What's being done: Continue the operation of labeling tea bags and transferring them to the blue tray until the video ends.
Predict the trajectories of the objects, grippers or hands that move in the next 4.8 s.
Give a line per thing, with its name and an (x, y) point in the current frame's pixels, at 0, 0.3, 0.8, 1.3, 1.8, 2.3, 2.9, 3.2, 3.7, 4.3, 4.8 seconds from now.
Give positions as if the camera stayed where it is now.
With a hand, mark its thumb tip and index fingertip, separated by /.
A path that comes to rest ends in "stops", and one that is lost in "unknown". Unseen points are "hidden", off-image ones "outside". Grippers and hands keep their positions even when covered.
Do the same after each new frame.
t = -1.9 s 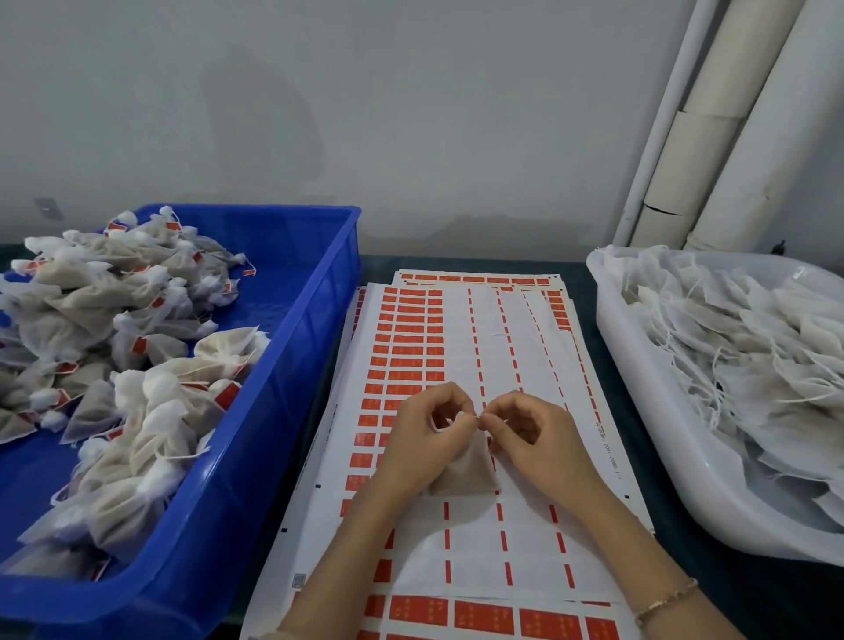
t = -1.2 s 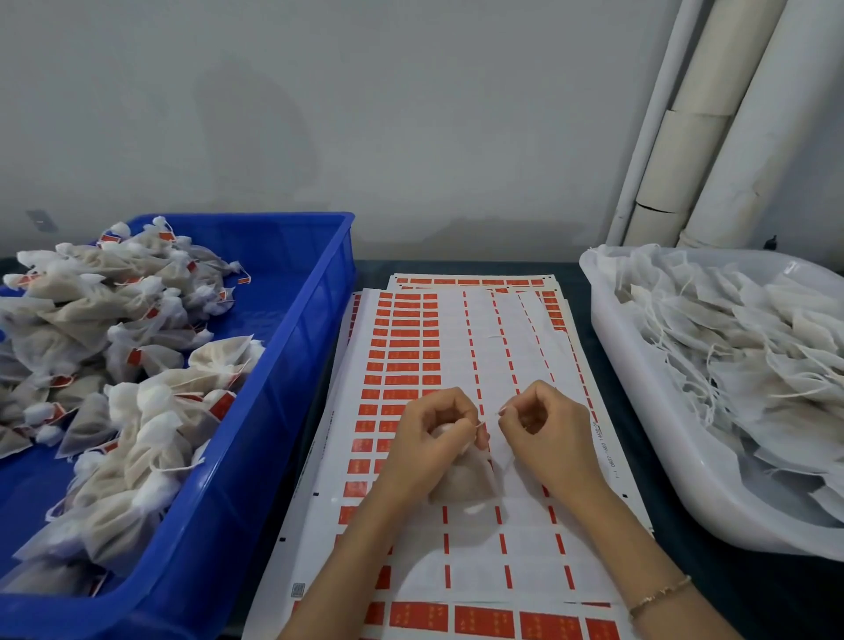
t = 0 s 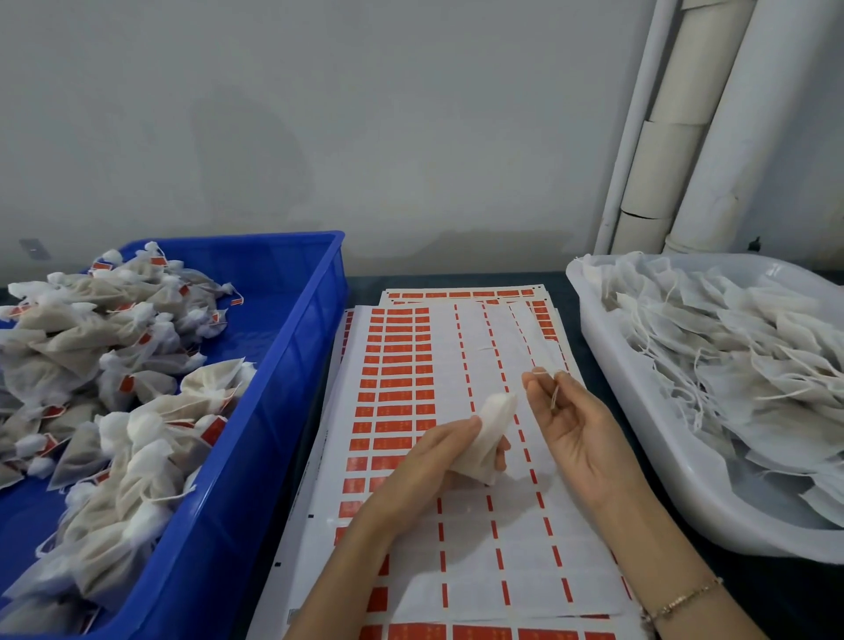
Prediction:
white drawstring tea bag: (483, 441) (479, 434) (430, 400) (442, 404) (448, 413) (464, 436) (465, 435) (462, 426) (441, 443) (455, 454) (445, 470)
left hand: (483, 426)/(507, 443) (483, 420)/(505, 433) (437, 390)/(448, 368) (455, 421)/(459, 409) (453, 405)/(472, 399) (471, 415)/(483, 415) (463, 414)/(467, 416) (478, 422)/(472, 402) (480, 431)/(462, 401) (471, 428)/(479, 409) (464, 415)/(474, 425)
right hand: (555, 372)/(536, 362) (545, 381)/(534, 374) (491, 416)/(494, 415) (467, 436)/(468, 436) (461, 435)/(458, 434) (474, 426)/(468, 406) (482, 421)/(495, 405) (490, 418)/(503, 394) (516, 397)/(518, 383) (473, 410)/(470, 412) (485, 406)/(476, 406)

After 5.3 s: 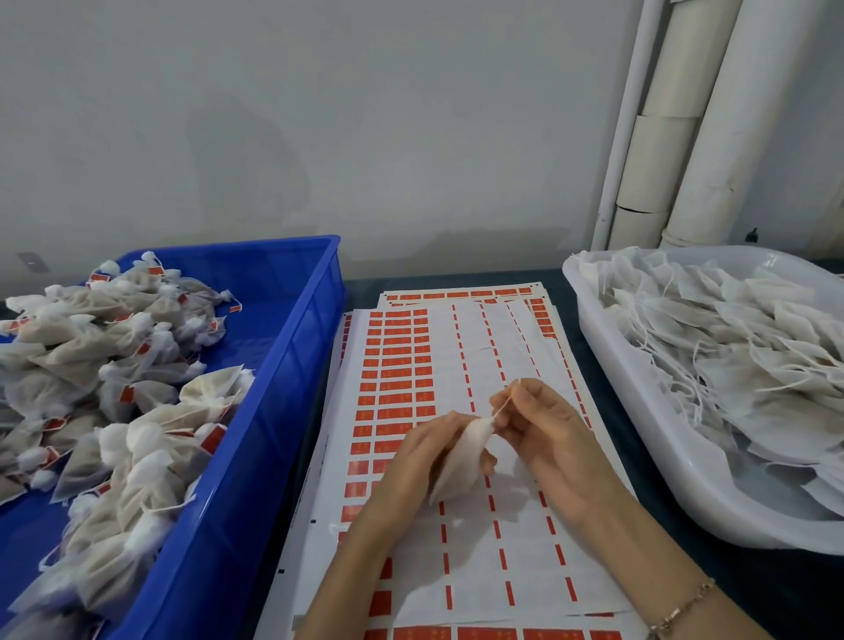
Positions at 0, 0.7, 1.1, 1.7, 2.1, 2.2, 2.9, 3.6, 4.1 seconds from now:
white drawstring tea bag: (463, 459) (481, 443) (432, 416) (458, 419) (458, 428) (459, 432) (464, 434) (467, 442) (468, 444)
left hand: (479, 433)/(487, 432) (493, 442)/(510, 451) (440, 402)/(461, 391) (475, 435)/(475, 418) (449, 414)/(466, 423) (449, 413)/(465, 417) (452, 411)/(467, 417) (455, 410)/(469, 421) (450, 411)/(461, 411)
right hand: (513, 390)/(498, 396) (532, 380)/(519, 374) (509, 397)/(503, 402) (462, 447)/(462, 437) (483, 415)/(482, 388) (478, 415)/(476, 391) (478, 418)/(473, 412) (476, 434)/(473, 417) (476, 437)/(474, 418)

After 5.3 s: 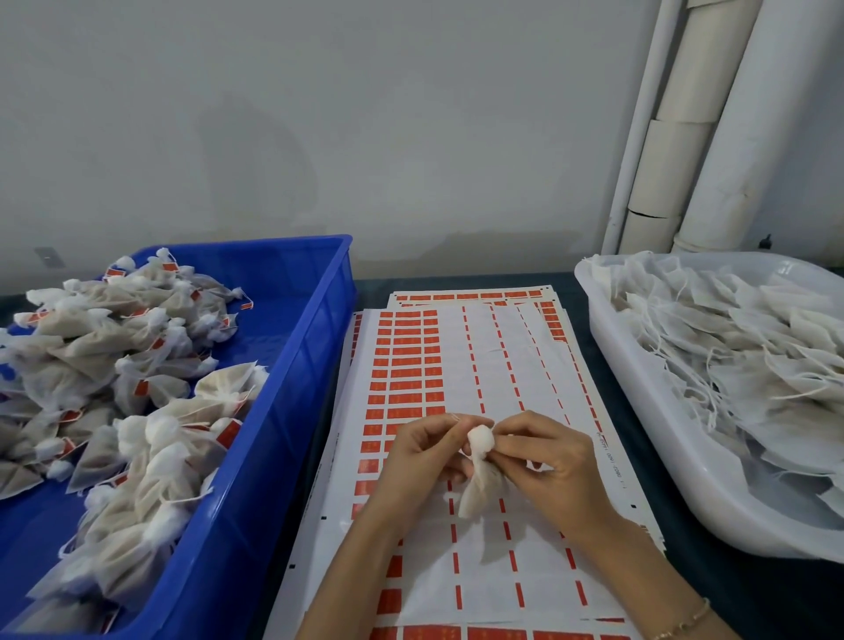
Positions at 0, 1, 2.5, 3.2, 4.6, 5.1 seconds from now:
white drawstring tea bag: (480, 472) (476, 474) (459, 442) (361, 464) hidden hidden
left hand: (473, 421)/(493, 420) (489, 429)/(491, 440) (498, 434)/(493, 435) (396, 438)/(415, 435) (445, 477)/(438, 450) (450, 493)/(438, 444)
right hand: (483, 453)/(478, 433) (480, 446)/(485, 445) (504, 431)/(518, 448) (467, 446)/(470, 430) (449, 480)/(447, 436) (467, 476)/(453, 449)

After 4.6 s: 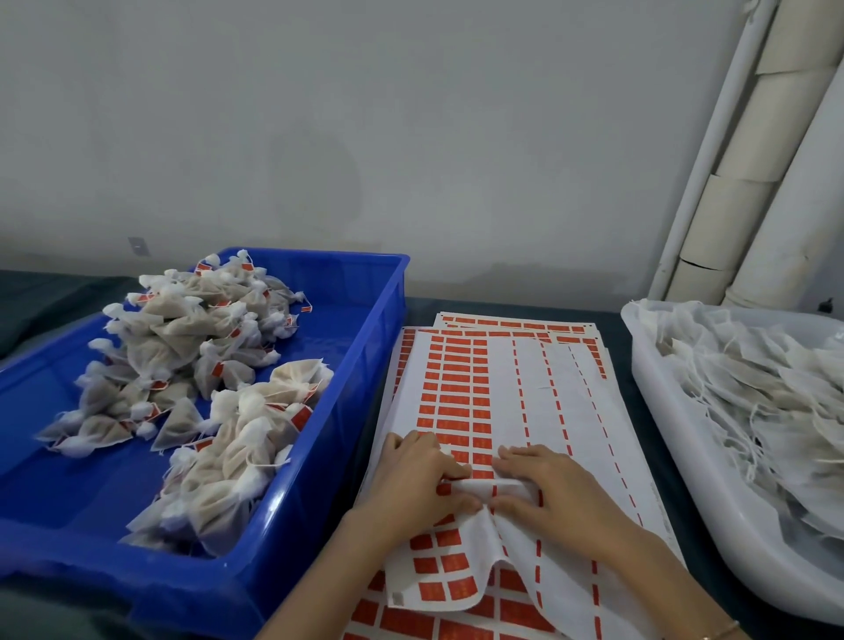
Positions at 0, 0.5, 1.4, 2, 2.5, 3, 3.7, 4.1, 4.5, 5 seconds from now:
white drawstring tea bag: hidden hidden (450, 463) (464, 465) (441, 452) (415, 448) (446, 453) (466, 456) (461, 466) (467, 478)
small red sticker label: (479, 484) (479, 484) (485, 489) (488, 481) (486, 480) (480, 479) (520, 445) (502, 456) (532, 426) (529, 434)
left hand: (480, 487)/(474, 463) (484, 503)/(475, 458) (488, 496)/(489, 467) (497, 492)/(494, 476) (488, 482)/(482, 478) (460, 452)/(454, 455) (450, 422)/(452, 397) (472, 435)/(479, 398) (495, 460)/(495, 461) (507, 476)/(508, 474)
right hand: (485, 491)/(484, 451) (501, 490)/(490, 464) (492, 500)/(487, 471) (495, 499)/(488, 470) (493, 501)/(488, 467) (493, 506)/(488, 472) (520, 438)/(521, 418) (501, 448)/(477, 462) (527, 423)/(495, 467) (530, 429)/(526, 429)

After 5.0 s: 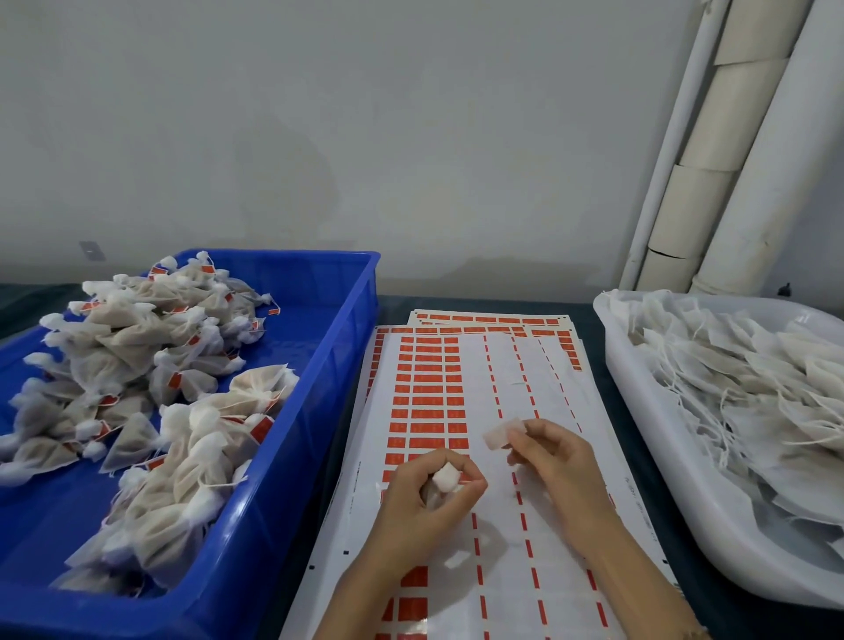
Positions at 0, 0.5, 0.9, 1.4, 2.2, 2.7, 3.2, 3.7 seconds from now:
white drawstring tea bag: (442, 483) (434, 477) (429, 475) (426, 474) (422, 471) (426, 469) (434, 477) (447, 486)
small red sticker label: (502, 435) (482, 466) (478, 473) (474, 458) (470, 468) (469, 471) (472, 476) (487, 453)
left hand: (483, 478)/(484, 476) (479, 468)/(476, 464) (472, 466)/(464, 461) (463, 461)/(462, 465) (457, 453)/(460, 477) (461, 449)/(464, 463) (475, 467)/(476, 470) (460, 466)/(462, 442)
right hand: (505, 428)/(501, 427) (480, 461)/(473, 459) (477, 465)/(475, 456) (472, 470)/(473, 441) (480, 473)/(469, 460) (479, 485)/(467, 463) (473, 470)/(470, 458) (489, 445)/(485, 445)

